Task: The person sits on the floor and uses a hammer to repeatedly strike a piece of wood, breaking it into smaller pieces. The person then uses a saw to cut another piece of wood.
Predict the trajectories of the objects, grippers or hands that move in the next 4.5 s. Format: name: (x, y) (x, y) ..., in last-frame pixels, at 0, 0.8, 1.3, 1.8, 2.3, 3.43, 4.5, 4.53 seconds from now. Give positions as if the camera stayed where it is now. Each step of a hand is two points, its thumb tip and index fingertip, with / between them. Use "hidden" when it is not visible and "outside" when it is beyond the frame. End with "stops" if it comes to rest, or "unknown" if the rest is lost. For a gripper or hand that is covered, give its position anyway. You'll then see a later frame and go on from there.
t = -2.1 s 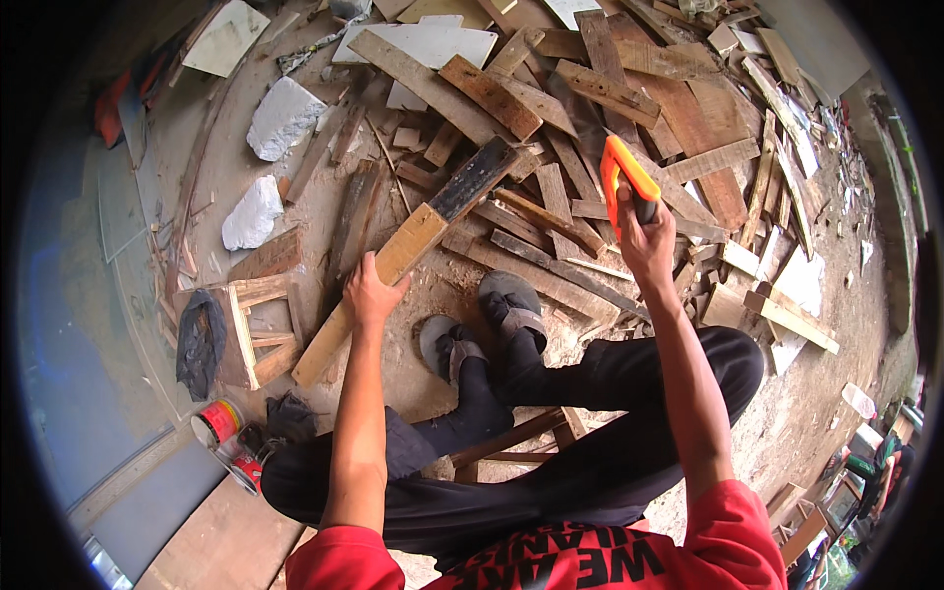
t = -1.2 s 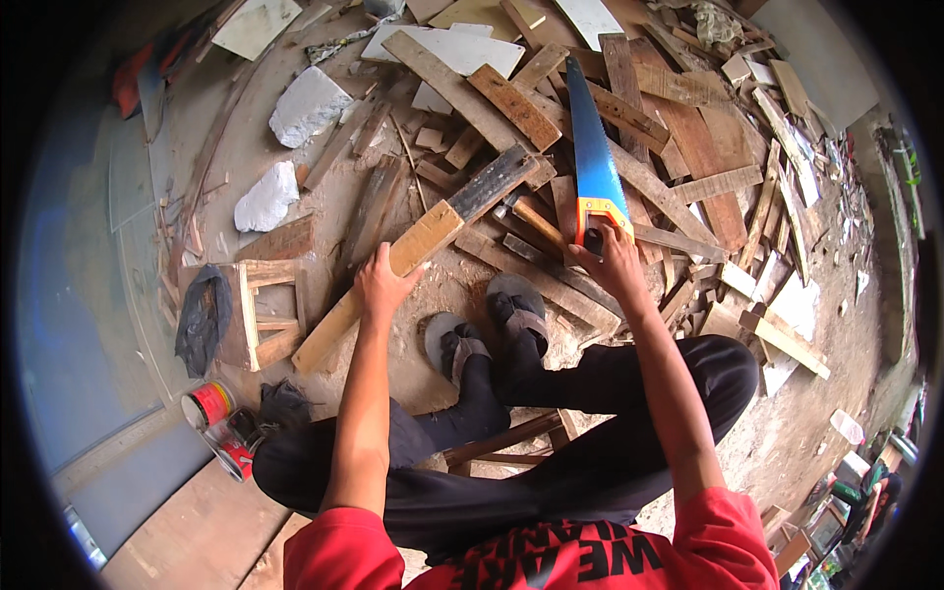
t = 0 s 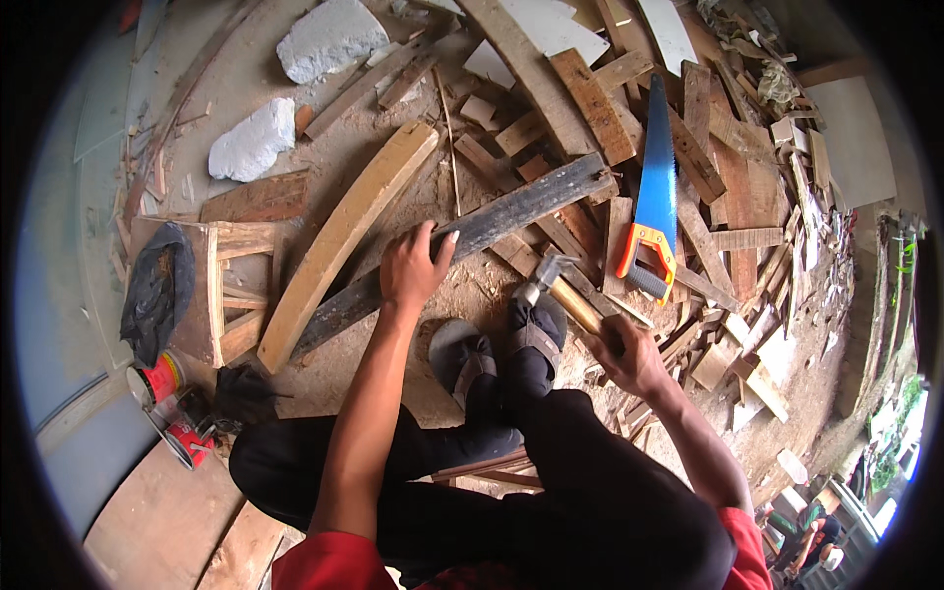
claw hammer with wooden handle: (572, 301) (518, 241) (516, 235) (499, 238) (523, 228) (514, 235) (541, 211) (535, 207)
right hand: (594, 343)/(605, 330) (551, 280)/(564, 251) (546, 278)/(564, 250) (546, 277)/(559, 256) (562, 261)/(580, 239) (555, 267)/(577, 247) (571, 244)/(587, 250) (565, 240)/(583, 247)

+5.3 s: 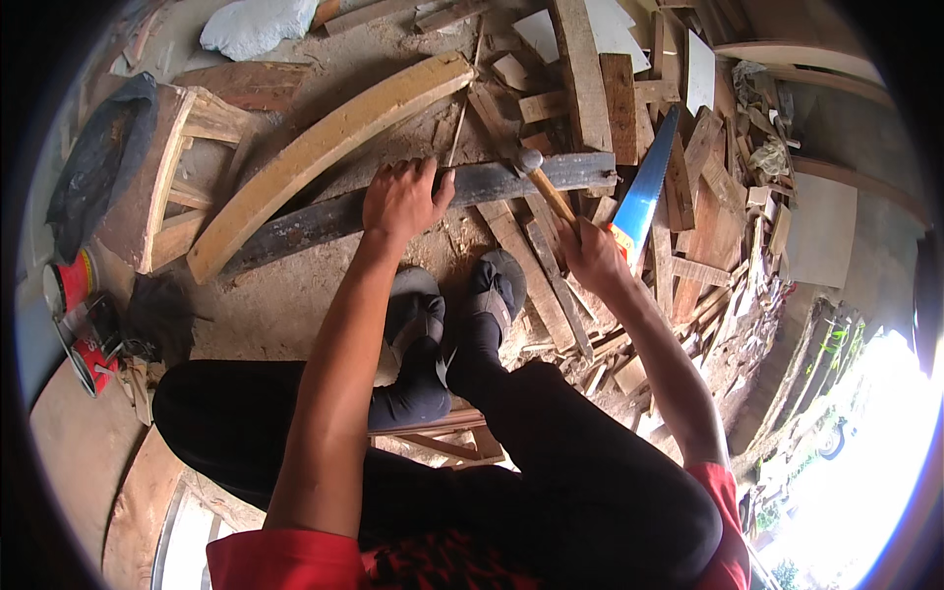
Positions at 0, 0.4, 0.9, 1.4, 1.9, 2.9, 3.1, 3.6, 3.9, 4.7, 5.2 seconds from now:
claw hammer with wooden handle: (549, 190) (558, 177) (563, 173) (551, 180) (578, 196) (572, 192) (568, 194) (524, 262) (517, 257) (515, 232) (517, 240)
left hand: (448, 176)/(426, 171) (447, 174)/(425, 171) (448, 175)/(426, 172) (450, 175)/(427, 175) (447, 173)/(427, 173) (444, 172)/(424, 172) (442, 172)/(424, 173) (454, 181)/(431, 163) (451, 195)/(440, 162) (378, 227)/(390, 225) (438, 257)/(454, 244)
right hand: (560, 220)/(572, 231) (559, 205)/(566, 220) (558, 210)/(569, 218) (572, 212)/(584, 213) (607, 232)/(610, 243) (587, 221)/(593, 235) (578, 234)/(585, 244) (534, 289)/(552, 275) (533, 285)/(552, 272) (531, 263)/(545, 258) (532, 268)/(547, 269)

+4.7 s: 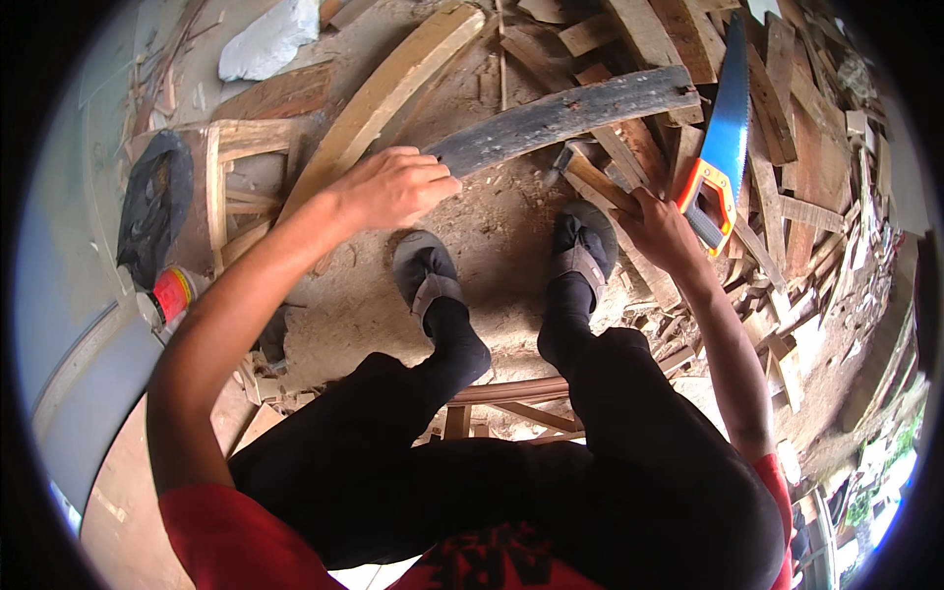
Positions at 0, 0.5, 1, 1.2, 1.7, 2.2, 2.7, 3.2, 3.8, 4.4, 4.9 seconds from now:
claw hammer with wooden handle: (597, 180) (600, 189) (619, 209) (631, 223) (662, 182) (671, 180) (646, 102) (582, 66) (592, 86) (591, 76) (580, 56)
small metal nail: hidden hidden (548, 226) (551, 206) (561, 152) (570, 93) (576, 97) stops
left hand: (437, 197)/(449, 193) (520, 216)/(536, 201) (519, 218)/(530, 208) (520, 154)/(525, 143) (554, 55)/(555, 47) (570, 94)/(562, 87) (573, 102)/(566, 97) (575, 104)/(566, 101) (574, 107)/(565, 110) stops
right hand: (619, 213)/(635, 206) (620, 219)/(639, 219) (636, 244)/(644, 239) (643, 258)/(650, 257) (664, 235)/(666, 246) (674, 228)/(667, 233) (683, 176)/(688, 144) (663, 135)/(653, 81) (663, 142)/(654, 90) (662, 135)/(649, 83) (665, 121)/(648, 72)

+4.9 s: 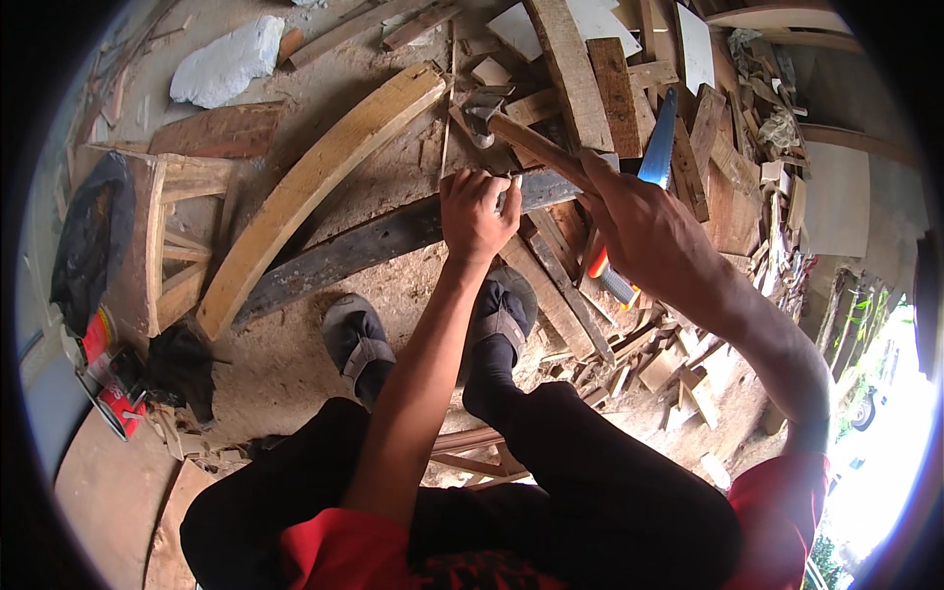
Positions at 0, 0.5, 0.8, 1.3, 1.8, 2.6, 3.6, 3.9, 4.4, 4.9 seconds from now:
claw hammer with wooden handle: (534, 145) (530, 149) (535, 149) (577, 168) (582, 181) (596, 182) (553, 235) (573, 209) (526, 179) (542, 190)
left hand: (515, 183)/(503, 191) (516, 182)/(504, 189) (514, 178)/(488, 180) (504, 170)/(493, 182) (498, 164)/(484, 169) (493, 162)/(481, 173) (448, 240)/(410, 204) stops
right hand: (601, 210)/(593, 165) (597, 215)/(590, 171) (592, 212)/(591, 164) (602, 228)/(606, 207) (604, 242)/(611, 211) (609, 239)/(601, 250) (587, 242)/(577, 218) (602, 104)/(595, 138) (566, 57)/(556, 85) (590, 85)/(580, 100)

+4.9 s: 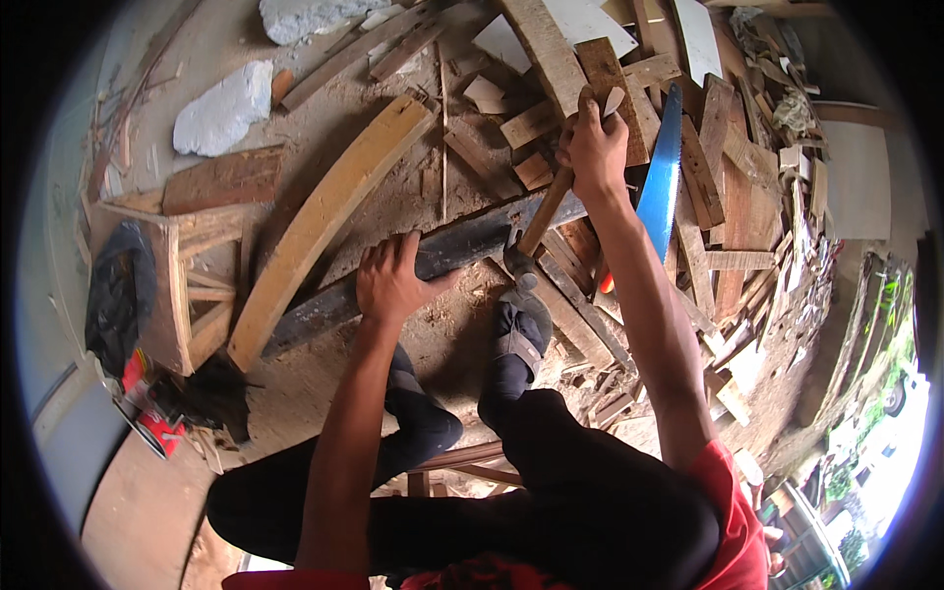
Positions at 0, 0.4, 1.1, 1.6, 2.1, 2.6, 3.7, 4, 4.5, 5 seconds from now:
claw hammer with wooden handle: (546, 211) (544, 206) (535, 213) (539, 203) (539, 203) (523, 231) (560, 208) (558, 203) (553, 206) (546, 215)
right hand: (584, 95)/(576, 113) (567, 75)/(564, 103) (529, 69)/(533, 105) (531, 54)/(545, 92) (555, 66)/(551, 95) (569, 130)/(566, 161) (635, 104)/(641, 140) (641, 95)/(635, 131) (682, 102)/(644, 133) (664, 110)/(668, 156)

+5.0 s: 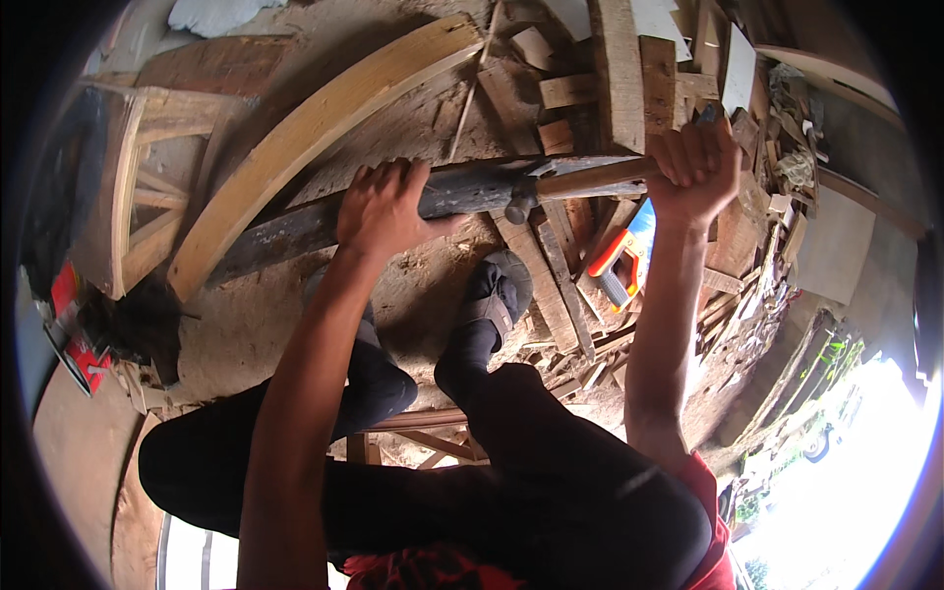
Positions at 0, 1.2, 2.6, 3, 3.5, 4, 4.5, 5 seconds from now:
claw hammer with wooden handle: (578, 183) (583, 231) (537, 193) (569, 206) (572, 161) (584, 174) (392, 95) (587, 204)
left hand: (458, 218)/(421, 165) (468, 222)/(430, 168) (463, 217)/(422, 172) (465, 219)/(423, 169) (459, 221)/(423, 168) (459, 217)/(418, 171) (455, 211)/(428, 155) (439, 143)/(414, 164)
right hand: (731, 131)/(717, 170) (711, 194)/(701, 234) (597, 117)/(594, 172) (697, 154)/(692, 194) (556, 35)/(589, 73) (543, 31)/(544, 70) (367, 107)/(411, 119) (522, 48)/(523, 125)

